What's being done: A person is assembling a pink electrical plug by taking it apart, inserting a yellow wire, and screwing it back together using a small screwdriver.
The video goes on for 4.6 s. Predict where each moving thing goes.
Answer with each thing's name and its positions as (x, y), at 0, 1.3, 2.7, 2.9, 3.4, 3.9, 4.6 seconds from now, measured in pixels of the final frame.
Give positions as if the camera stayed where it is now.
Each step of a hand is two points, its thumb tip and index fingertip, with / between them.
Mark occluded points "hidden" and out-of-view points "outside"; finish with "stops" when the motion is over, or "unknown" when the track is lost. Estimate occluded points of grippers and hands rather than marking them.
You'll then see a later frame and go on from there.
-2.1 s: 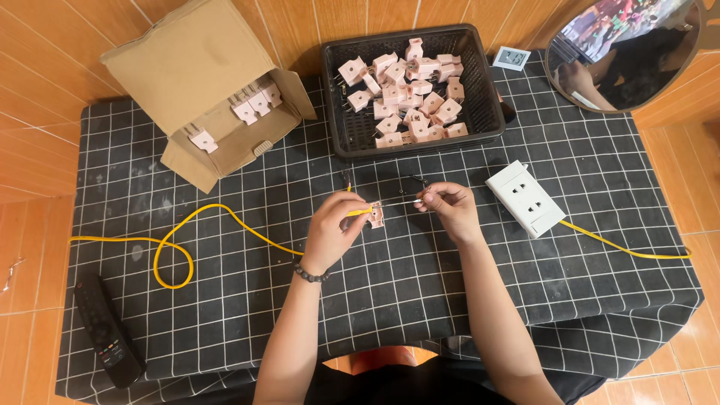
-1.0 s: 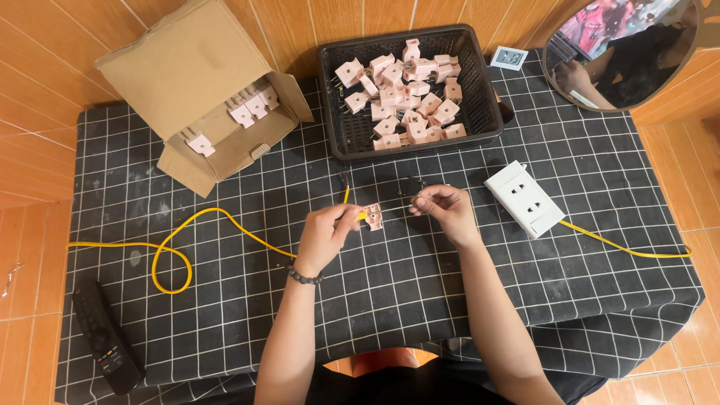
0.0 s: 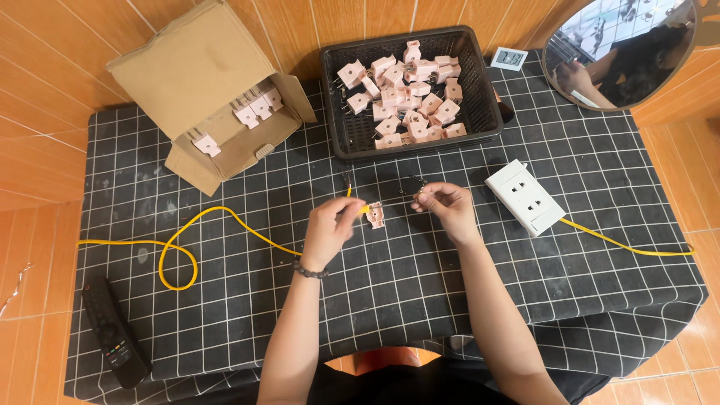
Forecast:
small yellow screwdriver: (364, 208) (346, 202) (362, 210) stops
metal plug pin: (417, 198) (402, 209) stops
metal plug pin: (423, 182) (423, 181) (423, 195) (419, 197) stops
left hand: (358, 205)/(364, 203) (337, 194)/(344, 195) (368, 212)/(364, 203) stops
right hand: (419, 197)/(421, 193) (423, 190)/(427, 179) (429, 189)/(422, 184) (426, 191)/(420, 186) (423, 192)/(419, 189) (421, 194)/(418, 192) (418, 195)/(414, 195)

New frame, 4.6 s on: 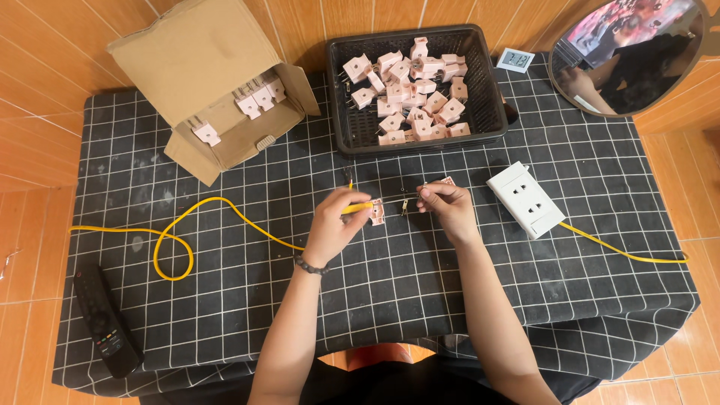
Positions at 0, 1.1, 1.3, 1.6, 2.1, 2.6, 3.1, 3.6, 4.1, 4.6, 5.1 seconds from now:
left hand: (370, 207)/(369, 197) (364, 201)/(368, 198) (367, 200)/(371, 194) (360, 196)/(370, 203) (372, 203)/(370, 193) stops
right hand: (423, 190)/(420, 189) (423, 188)/(420, 186) (422, 189)/(420, 186) (419, 192)/(418, 189) (438, 180)/(432, 176) (432, 185)/(427, 183) (428, 186)/(425, 186) (435, 184)/(431, 183) (433, 187)/(426, 185) (424, 189)/(420, 188) (425, 188)/(422, 187)

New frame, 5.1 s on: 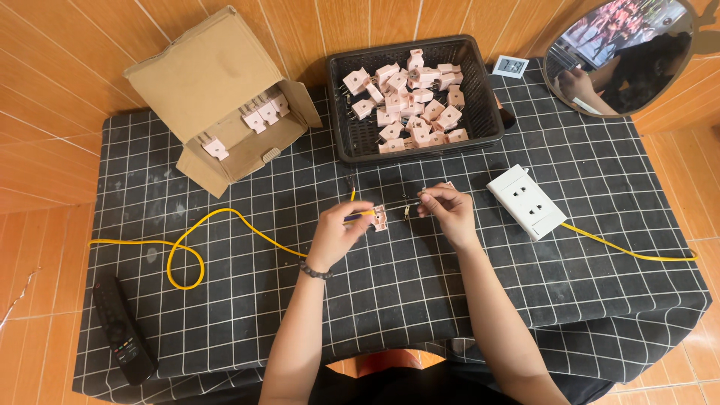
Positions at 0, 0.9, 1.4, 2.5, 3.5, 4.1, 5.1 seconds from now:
small yellow screwdriver: (368, 213) (323, 193) (302, 205) (302, 205) (302, 203) (316, 200) (361, 214)
left hand: (372, 215)/(372, 204) (323, 193)/(319, 187) (354, 207)/(353, 192) (392, 223)/(402, 211) (318, 209)/(320, 191) (308, 201)/(306, 182) (360, 212)/(362, 207)

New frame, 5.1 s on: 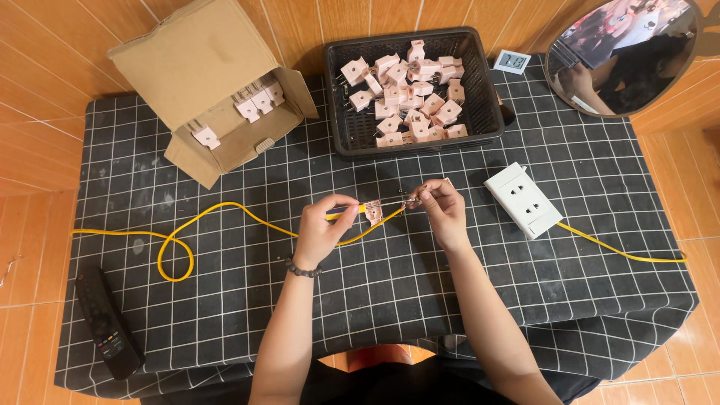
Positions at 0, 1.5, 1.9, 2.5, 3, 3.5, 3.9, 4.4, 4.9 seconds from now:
small yellow screwdriver: (358, 209) (361, 211) (363, 209) (364, 211) (368, 210) (367, 217) (371, 220) (374, 223) (379, 225)
metal plug pin: (403, 208) (403, 208) (403, 208) (403, 208) (403, 208) (403, 208) (403, 209) (421, 186) (433, 179)
metal plug pin: (414, 198) (412, 197) (413, 197) (413, 198) (415, 197) (405, 161) (416, 169) (420, 171) (424, 177)
left hand: (356, 206)/(359, 202) (350, 204)/(355, 188) (357, 208)/(357, 184) (355, 209)/(360, 192) (363, 206)/(370, 186) (371, 218)/(372, 210) (376, 221)/(378, 213) (379, 222)/(381, 214) (381, 225)/(383, 218)
right hand: (423, 191)/(421, 191) (416, 194)/(416, 192) (417, 194)/(417, 191) (421, 192)/(421, 190) (424, 187)/(422, 186) (420, 196)/(418, 190) (402, 213)/(400, 208) (420, 187)/(418, 181) (435, 182)/(436, 170)

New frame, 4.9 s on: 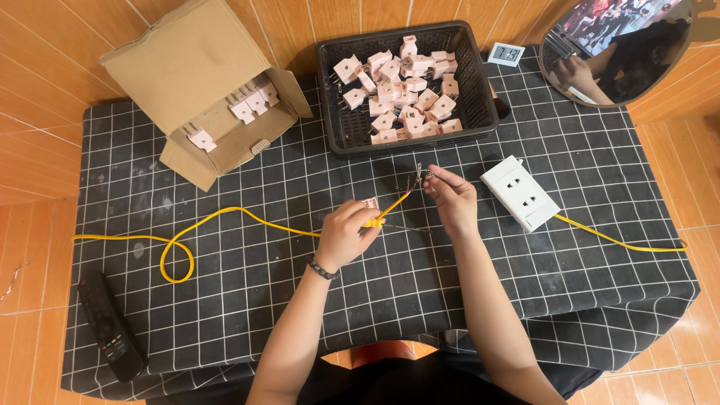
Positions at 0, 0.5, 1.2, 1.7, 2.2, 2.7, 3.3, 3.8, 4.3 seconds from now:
small yellow screwdriver: (375, 223) (379, 225) (385, 225) (381, 225) (382, 224) (385, 227) (387, 230) (389, 226) (361, 216)
metal plug pin: (429, 175) (443, 167) (429, 173) (412, 183) (409, 186) (402, 201) (401, 206) (405, 203) (418, 200)
metal plug pin: (419, 173) (423, 177) (411, 191) (402, 193) (404, 212) (410, 219) (412, 224) hidden hidden
left hand: (378, 223)/(379, 216) (380, 227)/(383, 219) (384, 229)/(389, 219) (382, 225)/(395, 203) (382, 224)/(397, 212) (387, 226)/(400, 215) (388, 228)/(403, 220) (391, 228)/(402, 216) (367, 222)/(367, 207)
right hand: (431, 179)/(432, 166) (446, 174)/(444, 164) (432, 179)/(429, 168) (420, 183)/(417, 179) (420, 186)/(414, 180) (409, 197)/(403, 197) (406, 202)/(398, 196) (409, 191)/(404, 187) (424, 184)/(420, 173)

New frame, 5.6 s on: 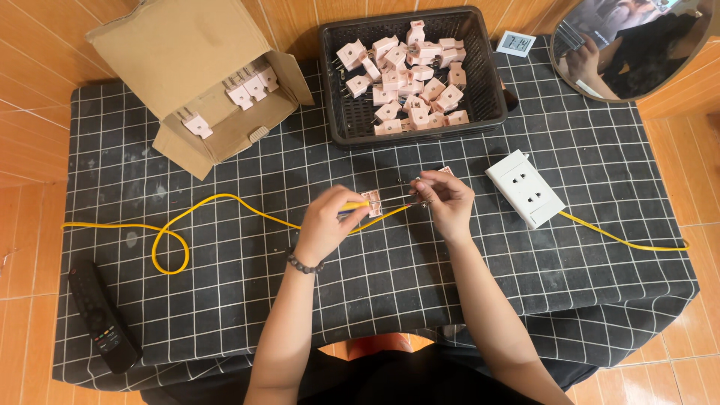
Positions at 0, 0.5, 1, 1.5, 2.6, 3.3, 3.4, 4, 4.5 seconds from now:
small yellow screwdriver: (362, 205) (364, 205) (367, 203) (369, 203) (340, 191) stops
metal plug pin: (419, 195) (418, 193) (418, 190) (419, 188) (421, 177) (411, 194) (411, 195) (419, 189) (421, 183)
metal plug pin: hidden hidden hidden hidden (414, 191) (418, 207) (418, 206) (420, 200) (414, 189)
left hand: (369, 209)/(365, 202) (351, 198)/(355, 179) (362, 202)/(364, 181) (365, 203)/(373, 193) (343, 194)/(347, 185) (391, 220)/(395, 213) (391, 220)/(395, 213) (399, 221)/(405, 211) (396, 220)/(402, 208)

